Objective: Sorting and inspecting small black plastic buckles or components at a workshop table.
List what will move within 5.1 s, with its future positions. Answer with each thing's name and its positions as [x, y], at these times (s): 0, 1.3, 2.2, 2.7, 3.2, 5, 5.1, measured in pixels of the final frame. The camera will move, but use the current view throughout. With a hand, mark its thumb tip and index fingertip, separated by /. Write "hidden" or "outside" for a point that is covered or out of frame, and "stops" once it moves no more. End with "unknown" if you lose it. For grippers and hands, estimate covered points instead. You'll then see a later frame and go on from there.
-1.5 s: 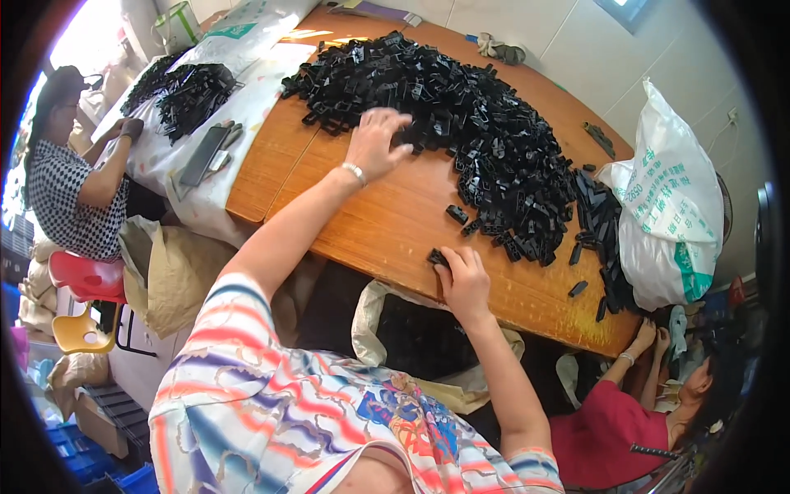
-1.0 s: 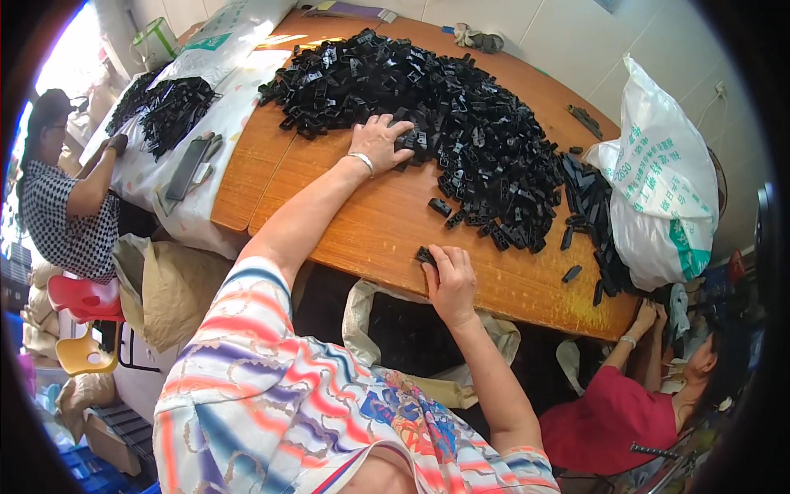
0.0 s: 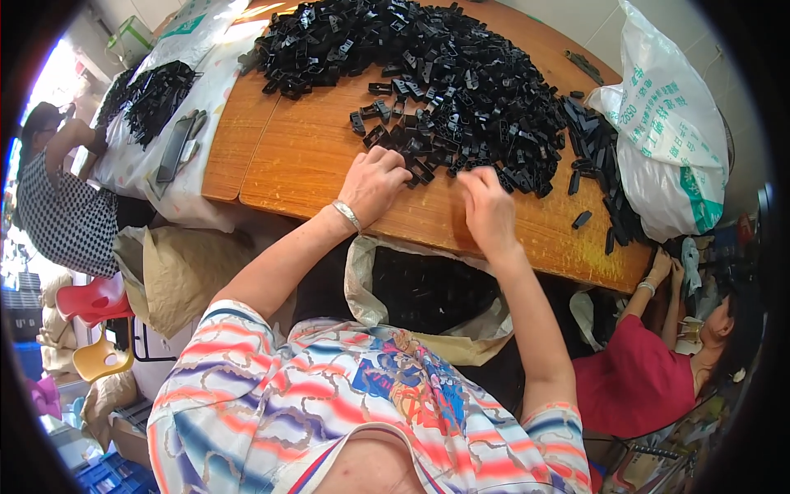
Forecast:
black plastic buckle frame: hidden hidden [435, 207] [433, 206] [428, 205] [437, 204] [431, 247]
black plastic buckle insert: hidden hidden [465, 198] [456, 199] [434, 205] [441, 207] [435, 249]
left hand: [401, 184]/[406, 175] [412, 215]/[417, 194] [422, 215]/[427, 194] [420, 214]/[421, 197] unknown
right hand: [466, 191]/[461, 181] [433, 231]/[430, 212] [470, 189]/[474, 179] [456, 206]/[458, 191] [440, 214]/[438, 197] [448, 215]/[442, 196] [442, 258]/[438, 240]

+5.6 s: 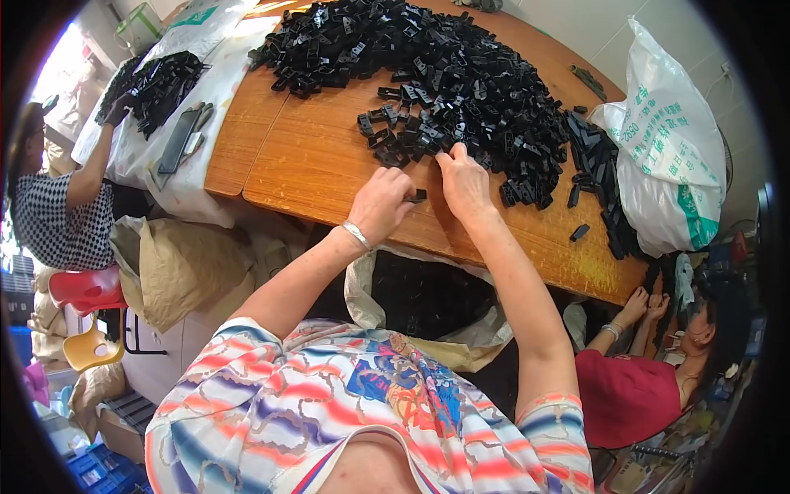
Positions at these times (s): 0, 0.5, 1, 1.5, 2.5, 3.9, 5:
black plastic buckle frame: [416, 195] [420, 200] [414, 199] [419, 201] [422, 266] hidden hidden
black plastic buckle insert: hidden [456, 205] [422, 203] [428, 201] [428, 268] hidden hidden
left hand: [407, 204]/[406, 192] [409, 207]/[408, 189] [409, 207]/[409, 192] [410, 208]/[410, 192] [383, 167]/[386, 150] [404, 203]/[403, 187] [430, 194]/[434, 193]
right hand: [446, 167]/[443, 162] [460, 209]/[463, 192] [437, 207]/[428, 191] [434, 209]/[432, 193] [433, 273]/[435, 256] [418, 209]/[415, 188] [502, 195]/[504, 184]

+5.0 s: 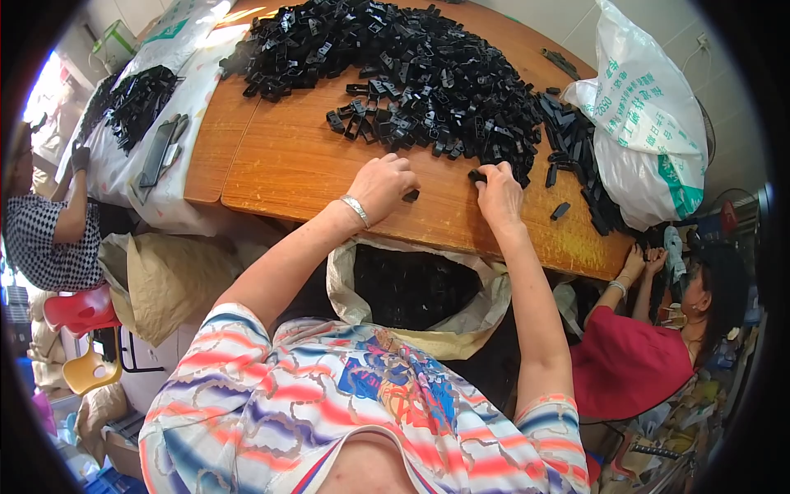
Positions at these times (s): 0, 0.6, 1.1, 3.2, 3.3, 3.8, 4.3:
black plastic buckle frame: [410, 195] [404, 192] [398, 190] [410, 194] [404, 236] hidden hidden
black plastic buckle insert: [476, 177] [432, 192] [404, 192] [415, 195] [409, 237] hidden hidden
black plastic buckle frame: hidden hidden hidden hidden hidden [399, 154] [416, 195]
black plastic buckle insert: hidden hidden hidden hidden hidden [497, 181] [456, 195]
left hand: [406, 186]/[411, 185] [393, 197]/[396, 179] [394, 197]/[395, 181] [402, 187]/[395, 182] [398, 178]/[389, 166] [395, 155]/[399, 150] [413, 186]/[413, 182]
right hand: [480, 182]/[481, 170] [432, 200]/[432, 181] [408, 201]/[406, 178] [403, 203]/[418, 193] [406, 245]/[419, 233] [493, 185]/[499, 178] [455, 202]/[463, 187]

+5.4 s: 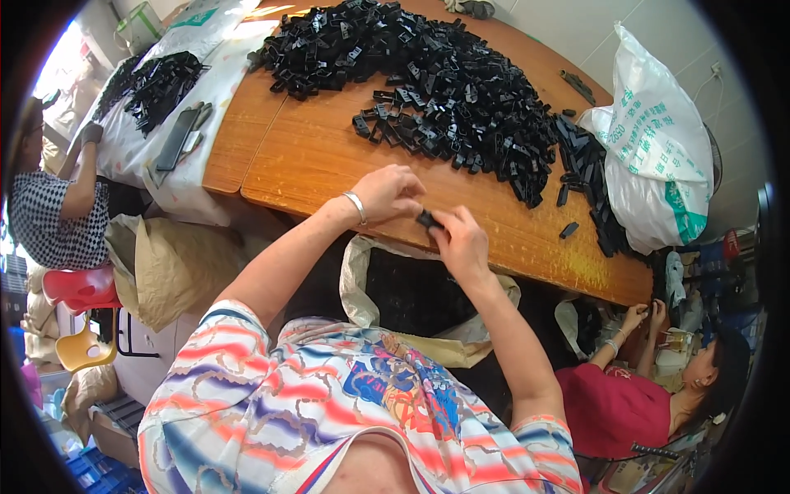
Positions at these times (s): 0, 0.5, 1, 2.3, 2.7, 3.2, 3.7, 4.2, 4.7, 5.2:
black plastic buckle insert: hidden hidden [449, 168] [420, 204] hidden hidden hidden hidden hidden hidden
black plastic buckle insert: hidden hidden hidden hidden hidden hidden [459, 200] [467, 213] [461, 215] [422, 211]
left hand: [415, 197]/[415, 186] [413, 164]/[404, 157] [409, 207]/[417, 193] [410, 207]/[412, 193] [417, 149]/[424, 130] [426, 170]/[434, 170] [415, 198]/[423, 185] [417, 212]/[422, 194] [418, 207]/[423, 194] [407, 212]/[412, 197]
right hand: [435, 231]/[435, 216] [463, 181]/[460, 172] [452, 172]/[449, 156] [428, 216]/[426, 194] [435, 263]/[437, 250] [459, 161]/[469, 154] [467, 187]/[472, 194] [463, 218]/[472, 207] [459, 224]/[467, 212] [426, 219]/[428, 203]

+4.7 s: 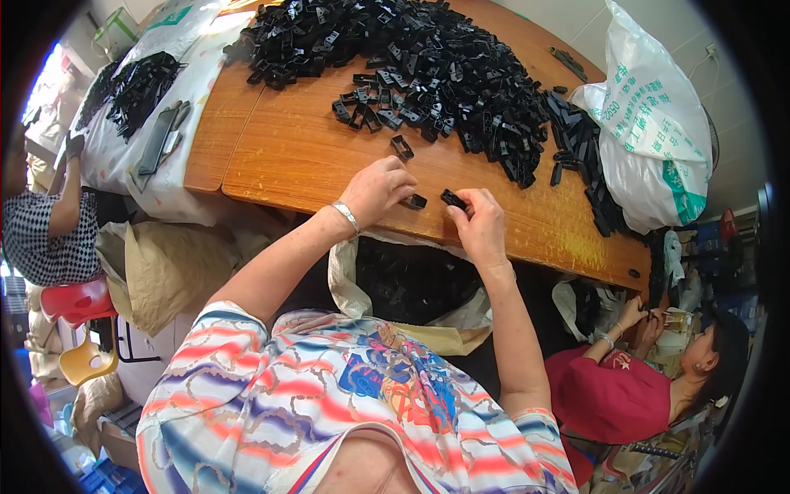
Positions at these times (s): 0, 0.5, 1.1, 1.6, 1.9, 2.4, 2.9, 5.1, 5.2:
black plastic buckle insert: [453, 200] [412, 197] hidden hidden hidden hidden hidden hidden hidden
black plastic buckle frame: [402, 148] [402, 148] [399, 149] [419, 195] [415, 193] [419, 193] [412, 192] hidden hidden
black plastic buckle insert: hidden hidden hidden hidden [459, 181] [461, 197] [420, 194] hidden hidden
left hand: [408, 194]/[412, 180] [397, 199]/[402, 183] [390, 156]/[403, 137] [410, 200]/[414, 183] [405, 201]/[409, 182] [406, 199]/[408, 181] [404, 198]/[406, 183] [401, 196]/[402, 178] unknown
right hand: [451, 210]/[459, 197] [417, 205]/[418, 189] [436, 255]/[437, 241] [461, 144]/[462, 138] [454, 175]/[461, 173] [457, 204]/[464, 190] [426, 202]/[424, 186] [452, 168]/[445, 158] [446, 176]/[448, 169]

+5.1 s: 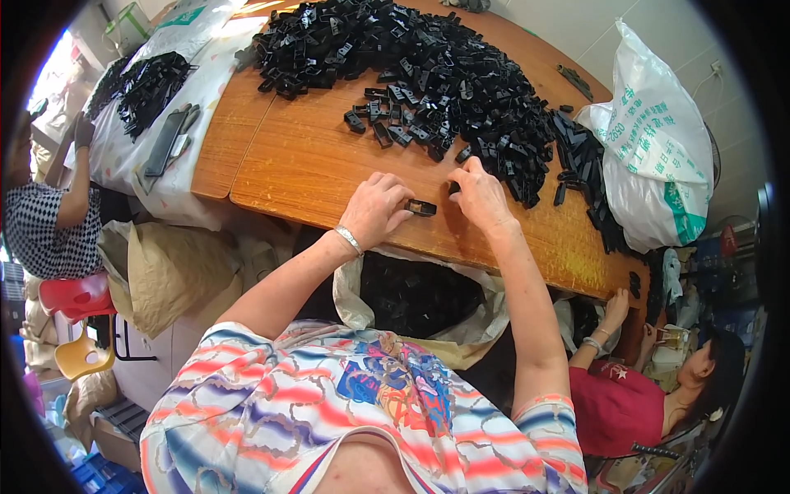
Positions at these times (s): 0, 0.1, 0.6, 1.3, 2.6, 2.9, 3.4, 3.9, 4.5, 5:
black plastic buckle insert: [454, 186] [452, 195] [449, 183] [419, 210] hidden hidden hidden hidden hidden hidden
black plastic buckle insert: hidden hidden hidden hidden [461, 180] [453, 205] [422, 202] [416, 210] hidden hidden
black plastic buckle insert: hidden hidden hidden hidden hidden [461, 166] [461, 166] [461, 166] [461, 166] [450, 197]
right hand: [458, 187]/[451, 176] [452, 194]/[454, 187] [450, 189]/[454, 179] [431, 222]/[428, 203] [458, 182]/[460, 172] [450, 208]/[460, 200] [422, 210]/[424, 196] [422, 222]/[421, 200] [464, 186]/[467, 175] [449, 204]/[460, 198]

